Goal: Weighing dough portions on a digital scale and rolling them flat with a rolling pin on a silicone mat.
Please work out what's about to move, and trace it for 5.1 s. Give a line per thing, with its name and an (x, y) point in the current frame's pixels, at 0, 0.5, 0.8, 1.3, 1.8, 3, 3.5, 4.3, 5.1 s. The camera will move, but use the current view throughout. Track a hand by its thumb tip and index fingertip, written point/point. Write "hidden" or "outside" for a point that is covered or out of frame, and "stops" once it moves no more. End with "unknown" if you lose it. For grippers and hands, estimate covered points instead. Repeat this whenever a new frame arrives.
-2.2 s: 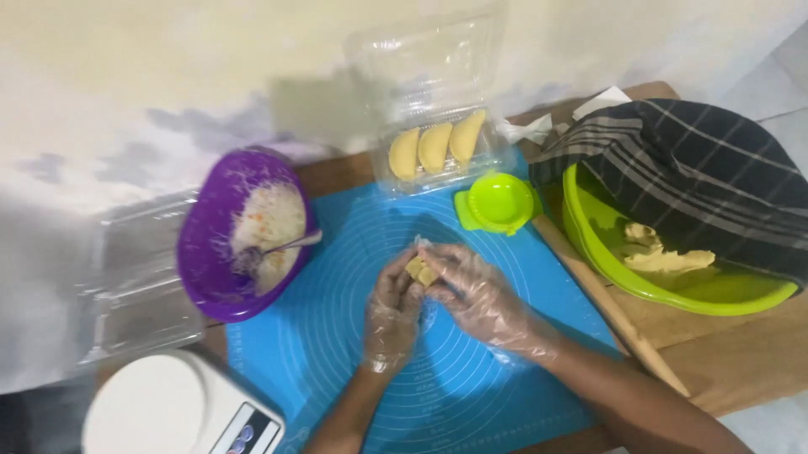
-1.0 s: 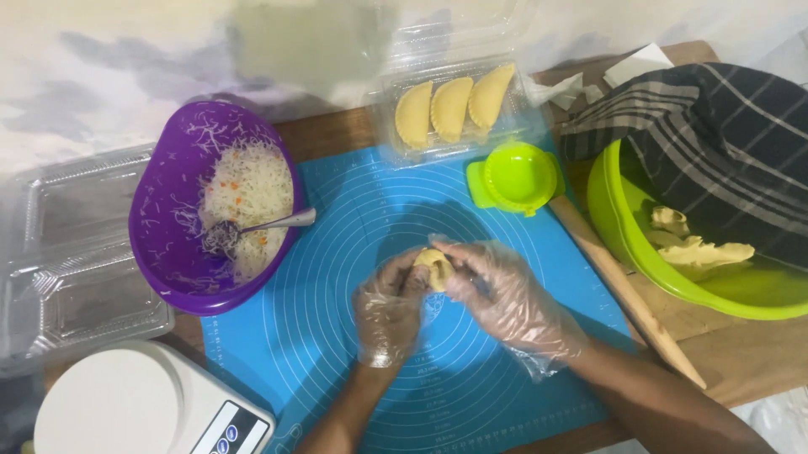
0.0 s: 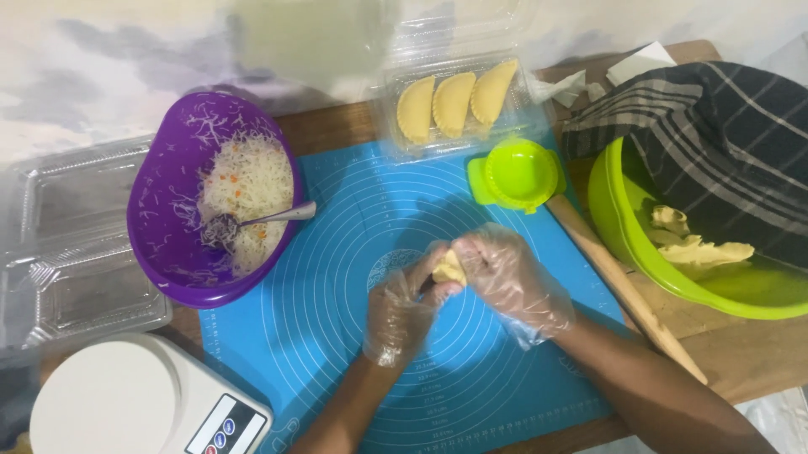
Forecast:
small yellow dough piece: (449, 267) (439, 265) (438, 256) (446, 263) (437, 254) (440, 258) (440, 262) (424, 257) (432, 257)
left hand: (456, 280)/(443, 247) (425, 261)/(423, 250) (447, 269)/(431, 242) (444, 280)/(437, 244) (425, 262)/(418, 229) (429, 260)/(430, 233) (433, 265)/(427, 255) (418, 255)/(417, 238) (408, 256)/(421, 238)
right hand: (457, 246)/(464, 271) (438, 284)/(430, 243) (431, 246)/(430, 236) (447, 242)/(449, 255) (441, 275)/(432, 230) (444, 259)/(425, 256) (435, 282)/(424, 248) (433, 278)/(420, 235) (449, 265)/(444, 243)

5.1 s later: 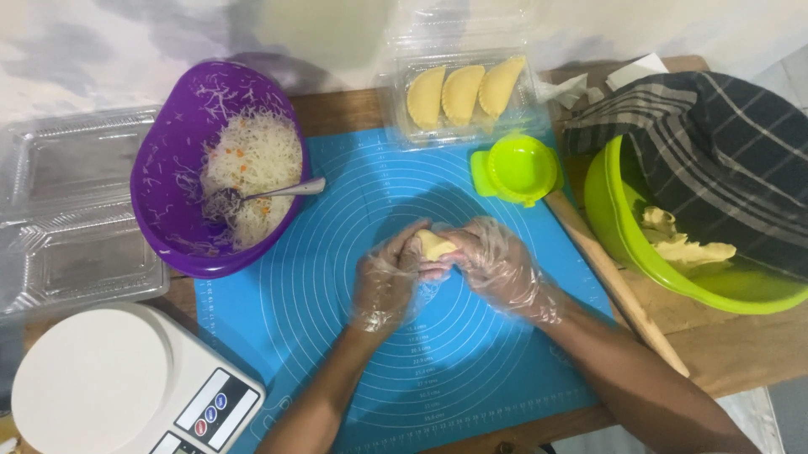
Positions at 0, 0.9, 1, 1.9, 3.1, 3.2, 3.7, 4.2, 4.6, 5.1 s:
small yellow dough piece: (434, 245) (439, 253) (438, 250) (440, 241) (435, 243) (433, 240) (444, 249) (452, 264) (436, 240) (443, 243)
left hand: (411, 242)/(424, 226) (455, 270)/(442, 227) (442, 263)/(440, 223) (443, 257)/(427, 219) (437, 247)/(435, 223) (429, 247)/(428, 225) (439, 259)/(437, 229) (434, 261)/(418, 248) (429, 254)/(425, 231) (446, 258)/(441, 237)
right hand: (451, 252)/(447, 231) (438, 261)/(460, 271) (434, 260)/(458, 262) (439, 255)/(436, 225) (449, 246)/(446, 245) (434, 255)/(443, 239) (455, 242)/(452, 232) (459, 237)/(464, 234) (456, 239)/(441, 234) (457, 230)/(449, 238)

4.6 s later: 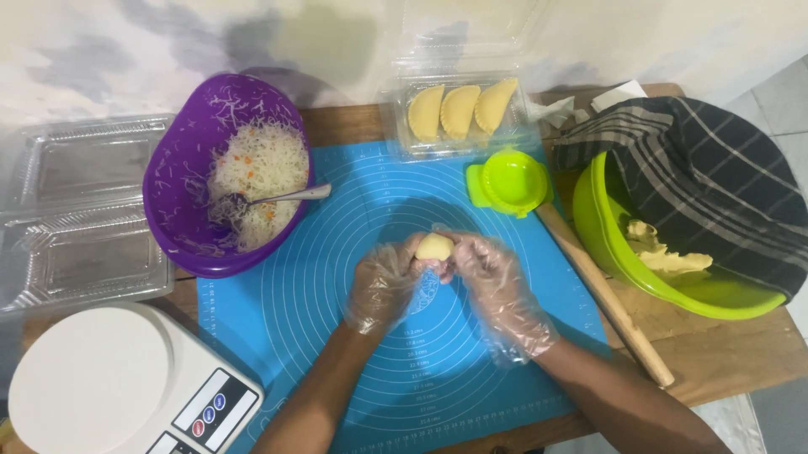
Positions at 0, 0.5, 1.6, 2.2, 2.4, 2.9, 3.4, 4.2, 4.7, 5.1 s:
small yellow dough piece: (434, 247) (441, 250) (425, 236) (438, 255) (447, 250) (441, 261) (442, 264) (440, 260) (445, 271) (441, 283)
left hand: (427, 262)/(423, 240) (443, 265)/(439, 246) (429, 252)/(426, 253) (429, 256)/(426, 255) (453, 279)/(441, 269) (456, 273)/(439, 238) (448, 267)/(448, 243) (435, 270)/(436, 260) (434, 260)/(438, 253) (431, 259)/(436, 253)
right hand: (455, 244)/(440, 239) (456, 236)/(448, 243) (425, 271)/(438, 265) (431, 268)/(435, 239) (435, 259)/(441, 236) (445, 272)/(453, 265) (443, 277)/(456, 275) (431, 267)/(433, 242) (431, 274)/(440, 252) (423, 283)/(434, 269)

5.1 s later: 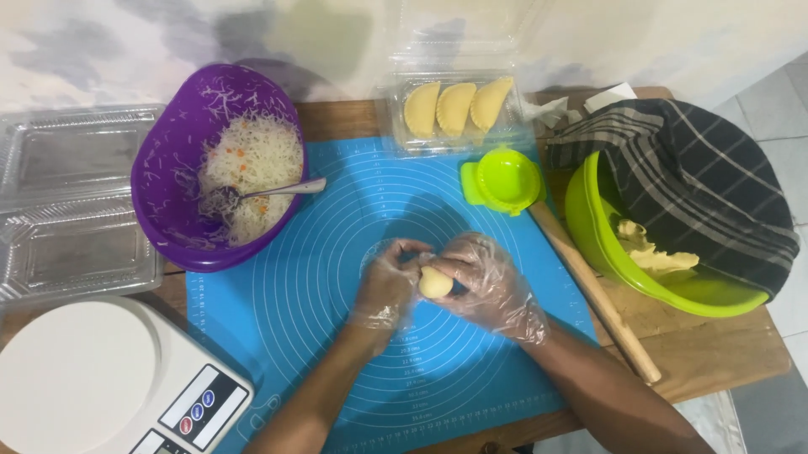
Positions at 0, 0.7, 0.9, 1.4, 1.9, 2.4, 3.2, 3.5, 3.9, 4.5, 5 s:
small yellow dough piece: (434, 281) (447, 265) (443, 270) (428, 253) (429, 265) (431, 280) (435, 258) (426, 249) (434, 255) (442, 258) (453, 257)
left hand: (425, 258)/(430, 252) (453, 271)/(450, 245) (457, 281)/(456, 251) (424, 261)/(431, 258) (438, 276)/(442, 289) (421, 279)/(426, 297) (434, 266)/(427, 246) (410, 255)/(418, 234) (428, 258)/(413, 267) (437, 263)/(432, 254) (448, 261)/(431, 227)
right hand: (417, 281)/(428, 268) (436, 281)/(456, 287) (442, 272)/(463, 287) (436, 268)/(446, 244) (423, 281)/(424, 260) (425, 294)/(427, 260) (438, 259)/(453, 268) (421, 275)/(441, 281) (435, 272)/(436, 235) (422, 272)/(437, 255) (438, 259)/(449, 254)

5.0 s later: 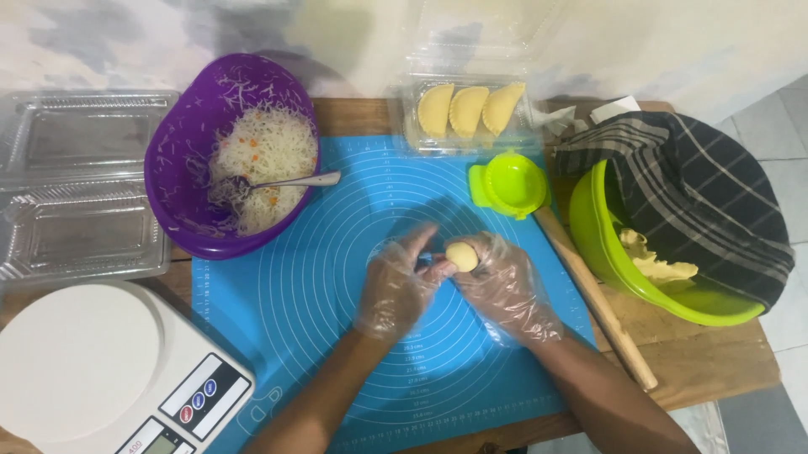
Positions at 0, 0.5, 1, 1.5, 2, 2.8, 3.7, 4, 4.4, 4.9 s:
small yellow dough piece: (461, 256) (457, 266) (442, 247) (453, 260) (443, 245) (445, 245) (447, 239) (446, 246) (443, 247) (436, 246)
left hand: (456, 259)/(439, 226) (466, 278)/(461, 239) (440, 254)/(439, 204) (451, 262)/(445, 251) (424, 249)/(424, 232) (437, 244)/(430, 236) (448, 244)/(438, 227) (454, 258)/(440, 233) (447, 252)/(439, 227) (422, 252)/(426, 224)
right hand: (445, 257)/(456, 253) (459, 274)/(477, 288) (435, 273)/(444, 218) (434, 264)/(447, 244) (435, 256)/(441, 229) (441, 260)/(448, 234) (438, 250)/(445, 222) (450, 239)/(453, 231) (456, 231)/(453, 226) (436, 253)/(443, 241)

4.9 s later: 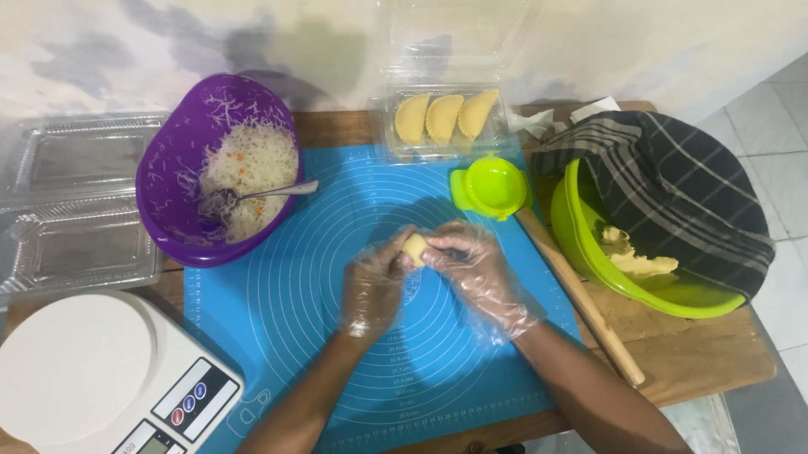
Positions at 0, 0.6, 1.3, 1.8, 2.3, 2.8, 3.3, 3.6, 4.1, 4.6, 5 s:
left hand: (403, 255)/(407, 229) (416, 262)/(406, 237) (419, 258)/(406, 241) (416, 253)/(406, 235) (402, 251)/(397, 225) (405, 246)/(395, 236) (419, 265)/(406, 240) (403, 250)/(386, 257) (401, 261)/(414, 236) (404, 252)/(397, 220) (431, 269)/(417, 247)
right hand: (414, 255)/(420, 244) (416, 249)/(416, 235) (422, 248)/(427, 231) (418, 246)/(413, 237) (418, 244)/(416, 233) (429, 246)/(423, 240) (415, 258)/(430, 240) (399, 271)/(413, 230) (437, 238)/(429, 236) (431, 245)/(435, 234) (402, 265)/(419, 247)

